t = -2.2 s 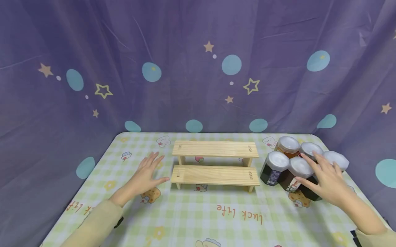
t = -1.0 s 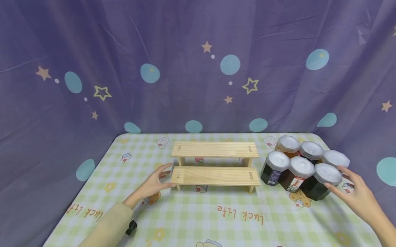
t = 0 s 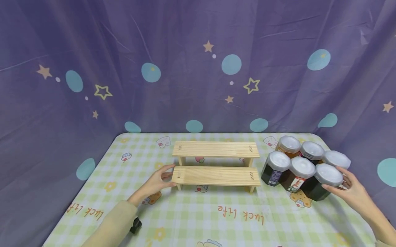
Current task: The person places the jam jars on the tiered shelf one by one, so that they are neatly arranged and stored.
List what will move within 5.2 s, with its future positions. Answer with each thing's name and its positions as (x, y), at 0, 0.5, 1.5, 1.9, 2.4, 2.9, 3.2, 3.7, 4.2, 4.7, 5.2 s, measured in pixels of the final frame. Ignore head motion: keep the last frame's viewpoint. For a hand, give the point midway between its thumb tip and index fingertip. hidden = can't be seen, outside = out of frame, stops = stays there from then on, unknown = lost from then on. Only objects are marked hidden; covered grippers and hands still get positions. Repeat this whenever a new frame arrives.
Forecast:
dark jam jar with white lid: (322, 183) (323, 182) (325, 182) (334, 177) (340, 168) (326, 161) (309, 155) (284, 149) (261, 144) (241, 142) (221, 140)
right hand: (328, 176) (323, 174) (327, 174) (335, 168) (342, 158) (326, 149) (309, 143) (283, 137) (258, 134) (235, 132) (215, 130)

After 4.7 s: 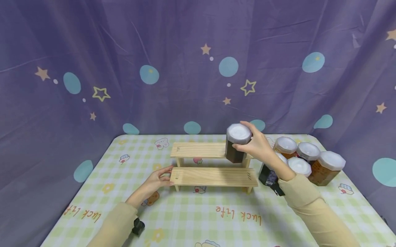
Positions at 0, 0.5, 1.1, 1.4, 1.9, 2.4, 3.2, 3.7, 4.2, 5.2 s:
dark jam jar with white lid: (238, 143) (218, 141) (201, 139) (196, 138) (190, 137) stops
right hand: (232, 133) (213, 131) (195, 129) (190, 127) (184, 127) (184, 126) (192, 129) (203, 138) (218, 144) (262, 152)

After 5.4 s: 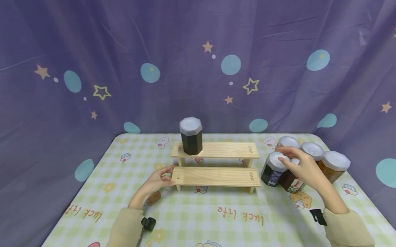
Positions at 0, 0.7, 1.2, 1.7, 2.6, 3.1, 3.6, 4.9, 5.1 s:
red jam jar with red and white label: (295, 177) (295, 177) (295, 177) (297, 175) (297, 175) (297, 175) (298, 176) (312, 164) (313, 161)
right hand: (274, 154) (293, 160) (297, 163) (299, 165) (297, 166) (295, 165) (295, 165) (310, 151) (311, 147)

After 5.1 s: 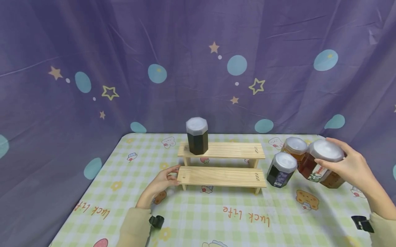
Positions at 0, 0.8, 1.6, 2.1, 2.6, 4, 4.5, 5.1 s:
red jam jar with red and white label: (320, 161) (307, 147) (270, 137) (248, 135) (233, 135) (222, 137) stops
right hand: (318, 148) (303, 134) (264, 125) (241, 123) (226, 123) (214, 126) stops

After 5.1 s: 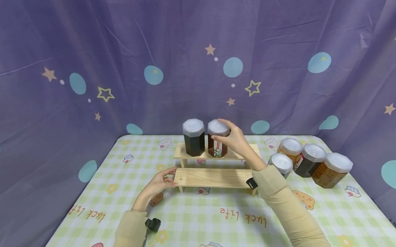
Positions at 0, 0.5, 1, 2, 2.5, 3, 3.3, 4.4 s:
right hand: (211, 128) (216, 130) (228, 134) (255, 149) (267, 156) (271, 161) stops

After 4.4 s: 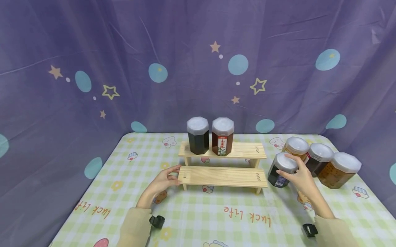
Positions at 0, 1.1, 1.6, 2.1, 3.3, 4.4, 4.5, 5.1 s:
dark jam jar with purple label: (282, 170) (283, 169) (287, 161) (290, 152) (266, 140) (251, 138) (250, 138) (247, 138)
right hand: (277, 162) (278, 160) (282, 152) (285, 142) (260, 129) (244, 129) (243, 129) (240, 129)

